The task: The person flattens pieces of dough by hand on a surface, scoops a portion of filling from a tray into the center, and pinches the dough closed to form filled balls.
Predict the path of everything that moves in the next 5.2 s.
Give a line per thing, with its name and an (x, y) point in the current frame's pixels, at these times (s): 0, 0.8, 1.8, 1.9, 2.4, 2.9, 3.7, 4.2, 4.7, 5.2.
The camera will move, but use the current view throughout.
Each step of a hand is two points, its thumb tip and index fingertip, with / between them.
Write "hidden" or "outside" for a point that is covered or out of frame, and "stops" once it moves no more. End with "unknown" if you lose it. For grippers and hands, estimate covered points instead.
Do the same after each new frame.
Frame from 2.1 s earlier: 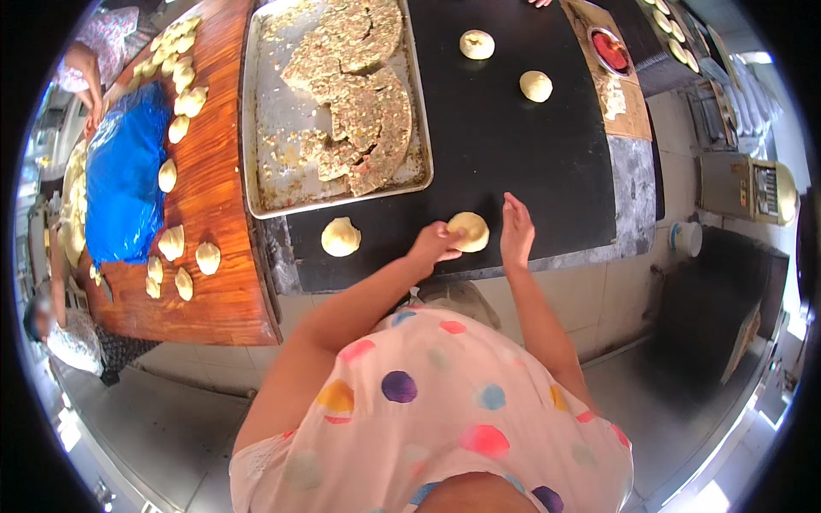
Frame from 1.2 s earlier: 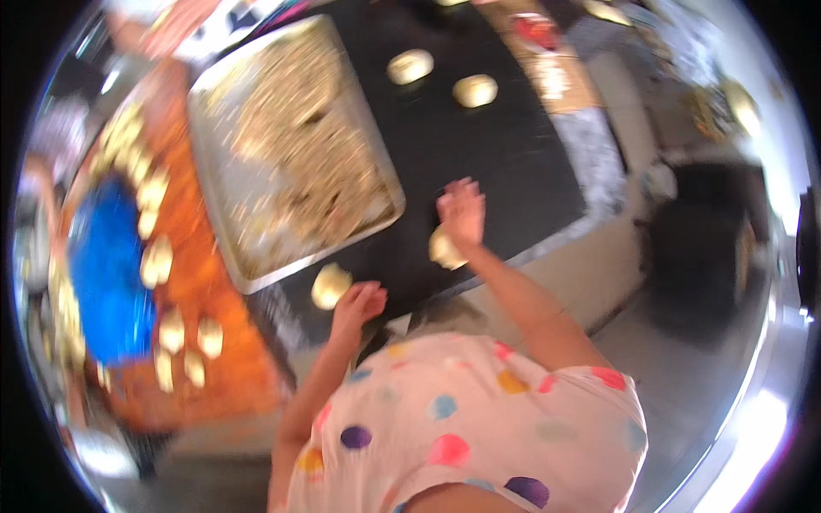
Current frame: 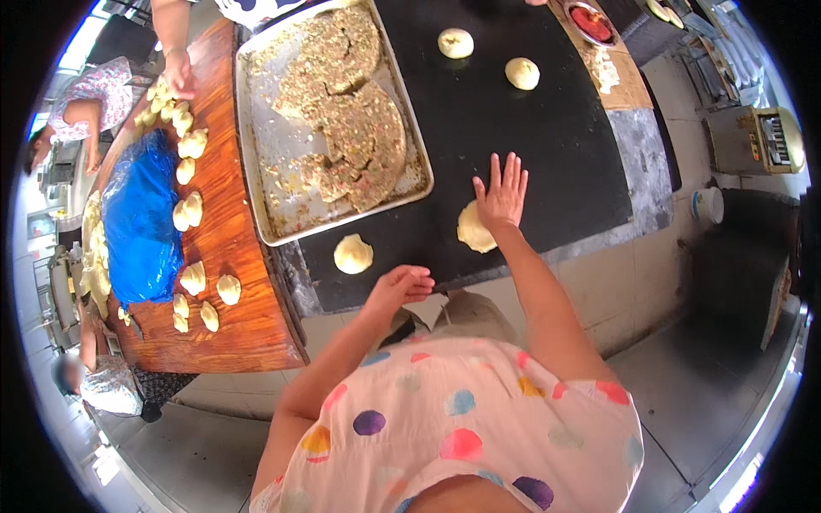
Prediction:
pale yellow dough piece: (476, 227) (492, 217) (326, 253) (304, 258) (283, 231) (288, 189) (342, 188) (351, 192) (337, 187) (324, 181)
portion of brown nut filling: hidden hidden (299, 163) (296, 164) (284, 168) (280, 190) (345, 203) (360, 206) (333, 189) (317, 182)
left hand: (416, 269)/(428, 272) (402, 264)/(414, 267) (305, 245)/(324, 232) (283, 253)/(300, 239) (264, 226)/(280, 214) (258, 181)/(283, 168) (328, 176)/(339, 163) (340, 171)/(347, 162) (292, 173)/(332, 160) (286, 165)/(318, 151)
right hand: (479, 178)/(498, 155) (441, 199)/(456, 169) (334, 203)/(334, 175) (311, 179)/(301, 152) (288, 182)/(286, 155) (292, 164)/(302, 142) (334, 175)/(335, 149) (344, 169)/(340, 154) (321, 156)/(312, 159) (318, 148)/(311, 148)

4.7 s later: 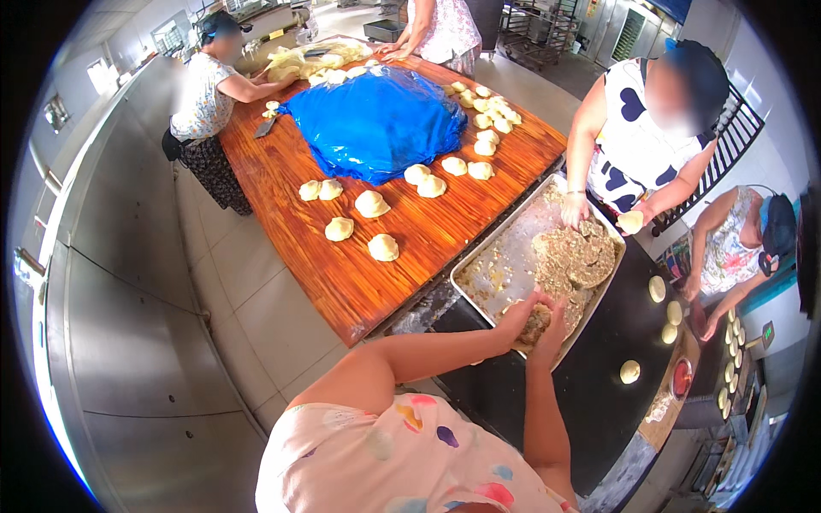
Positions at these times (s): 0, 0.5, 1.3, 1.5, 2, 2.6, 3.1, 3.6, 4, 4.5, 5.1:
pale yellow dough piece: (536, 323) (536, 313) (530, 302) (528, 300) (526, 311) (523, 326) (532, 326) (542, 325) (543, 322) (532, 310) (557, 332)
portion of brown nut filling: (536, 322) (536, 310) (532, 299) (530, 297) hidden hidden hidden (543, 325) (547, 321) (535, 304) (561, 337)
left hand: (531, 288)/(544, 308) (534, 280)/(547, 297) (534, 270)/(531, 289) (525, 268)/(539, 288) (531, 277)/(527, 291) (536, 289)/(542, 302) (541, 312)/(551, 318) (543, 305)/(551, 311) (563, 283)/(562, 306) (541, 288)/(541, 294) (568, 329)/(573, 317)
right hand: (560, 307)/(548, 298) (562, 302)/(555, 295) (542, 282)/(530, 281) (549, 290)/(547, 281) (541, 293)/(540, 287) (551, 316)/(551, 307) (556, 324)/(556, 317) (566, 319)/(558, 304) (584, 320)/(561, 297) (532, 302)/(552, 289) (532, 331)/(581, 308)

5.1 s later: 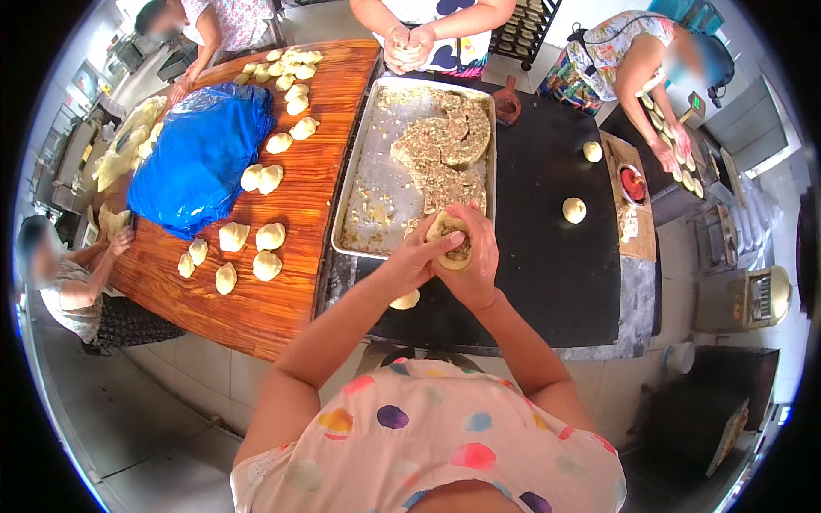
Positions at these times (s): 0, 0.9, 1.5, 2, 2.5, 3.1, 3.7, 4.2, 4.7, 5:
pale yellow dough piece: (450, 241) (477, 253) (473, 261) (486, 267) (497, 271) (541, 298) (545, 298) (528, 284) (499, 313) (487, 306)
portion of brown nut filling: (455, 245) (470, 255) (480, 261) (498, 267) (524, 273) hidden hidden hidden hidden hidden
left hand: (457, 233)/(461, 212) (478, 204)/(488, 212) (456, 196)/(505, 220) (462, 208)/(515, 224) (483, 216)/(530, 227) (543, 237)/(570, 261) (549, 251)/(572, 261) (531, 254)/(545, 258) (491, 272)/(505, 276) (477, 270)/(497, 271)
right hand: (425, 256)/(455, 204) (472, 240)/(487, 204) (445, 265)/(457, 234) (465, 267)/(477, 252) (514, 265)/(524, 268) (535, 298)/(558, 295) (540, 300)/(555, 278) (534, 303)/(567, 260) (514, 303)/(517, 292) (503, 292)/(503, 287)

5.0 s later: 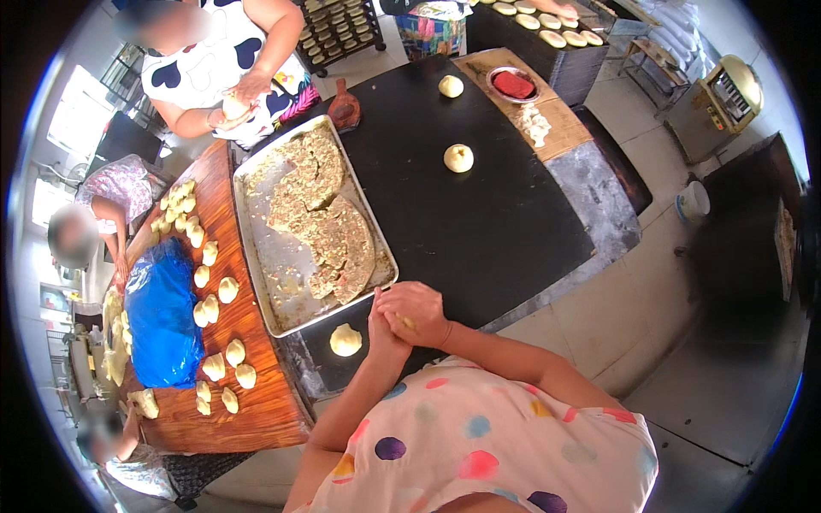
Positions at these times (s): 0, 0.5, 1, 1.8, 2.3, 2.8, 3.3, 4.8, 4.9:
pale yellow dough piece: (405, 319) (424, 126) (410, 166) stops
pale yellow dough piece: (345, 340) (345, 340) (364, 342) (436, 326) (450, 322) (458, 318) (435, 315) (406, 315) (406, 316)
left hand: (377, 292)/(397, 282) (323, 341)/(326, 340) (366, 341)/(360, 341) (383, 334)/(391, 336) (356, 334)/(366, 335) (377, 344)/(388, 347) (408, 355)/(411, 337) (376, 349)/(377, 344) (371, 345)/(375, 341)
right hand: (392, 308)/(390, 303) (425, 118)/(424, 106) (446, 298)/(443, 293) (442, 291)/(466, 274) (453, 269)/(479, 254) (419, 295)/(438, 272) (441, 297)/(457, 274) (412, 310)/(419, 296) (407, 311)/(414, 298)

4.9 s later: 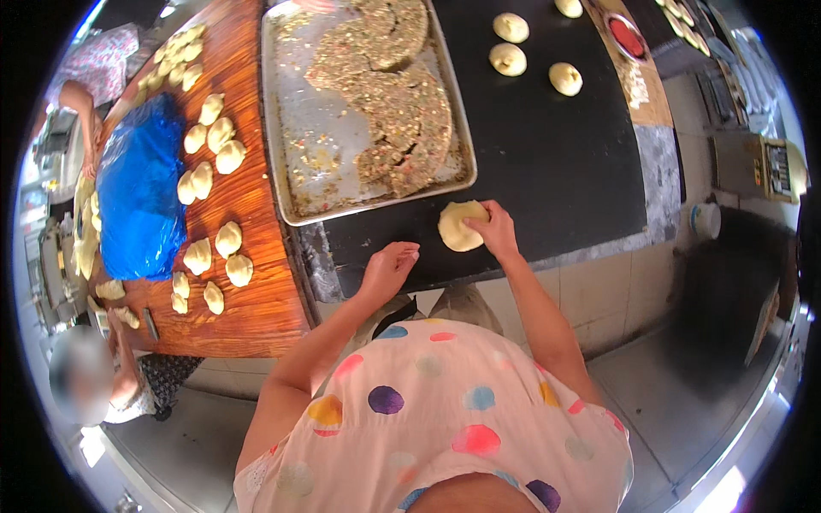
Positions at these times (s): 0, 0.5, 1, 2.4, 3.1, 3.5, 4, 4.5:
pale yellow dough piece: (462, 226) (343, 245) (316, 240) (379, 188) (360, 182) (350, 179) stops
portion of brown nut filling: hidden (358, 172) (355, 159) (379, 200) (354, 193) (341, 189) (330, 194) hidden
left hand: (415, 254)/(416, 247) (330, 226)/(347, 224) (292, 225)/(312, 218) (362, 169)/(370, 152) (314, 164)/(345, 153) (312, 160)/(338, 150) (298, 164)/(338, 164) (324, 163)/(341, 150)
right hand: (462, 220)/(471, 205) (369, 196)/(359, 176) (356, 174)/(349, 151) (382, 164)/(377, 153) (322, 175)/(326, 171) (337, 162)/(331, 157) (323, 164)/(324, 164) (325, 169)/(329, 158)

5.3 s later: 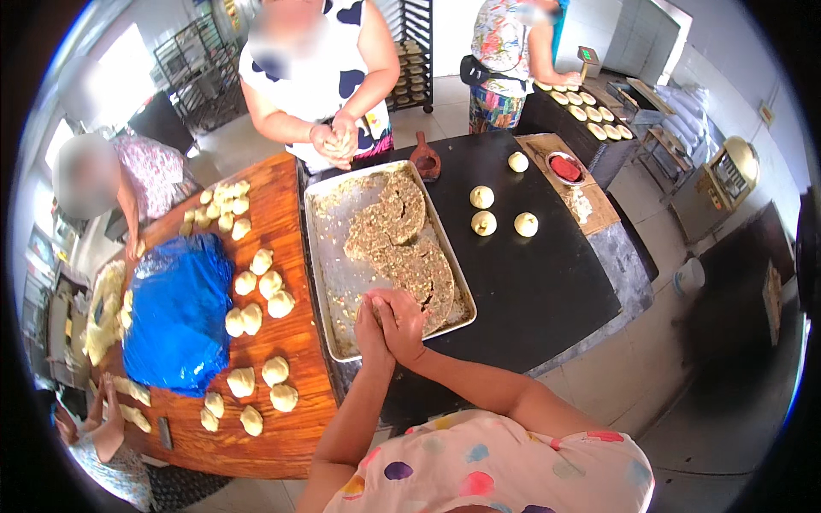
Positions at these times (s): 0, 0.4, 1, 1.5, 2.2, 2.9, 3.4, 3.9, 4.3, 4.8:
pale yellow dough piece: (386, 321) (381, 325) (386, 316) (392, 337) (393, 312) (404, 305) (404, 304) (427, 332) (440, 329) (443, 329)
portion of brown nut filling: hidden (379, 320) (382, 311) (385, 310) (390, 309) (406, 313) (401, 298) (424, 325) (439, 323) hidden
left hand: (378, 301)/(387, 300) (345, 289)/(377, 286) (369, 294)/(380, 284) (369, 319)/(386, 310) (368, 300)/(387, 288) (381, 297)/(404, 289) (387, 293)/(404, 279) (437, 335)/(432, 296) (450, 334)/(445, 297) (419, 309)/(433, 288)
right hand: (380, 300)/(377, 297) (387, 291)/(373, 302) (400, 284)/(382, 281) (404, 318)/(389, 314) (407, 284)/(388, 280) (414, 282)/(398, 286) (391, 325)/(405, 272) (420, 352)/(415, 285) (428, 347)/(423, 302) (431, 327)/(423, 300)

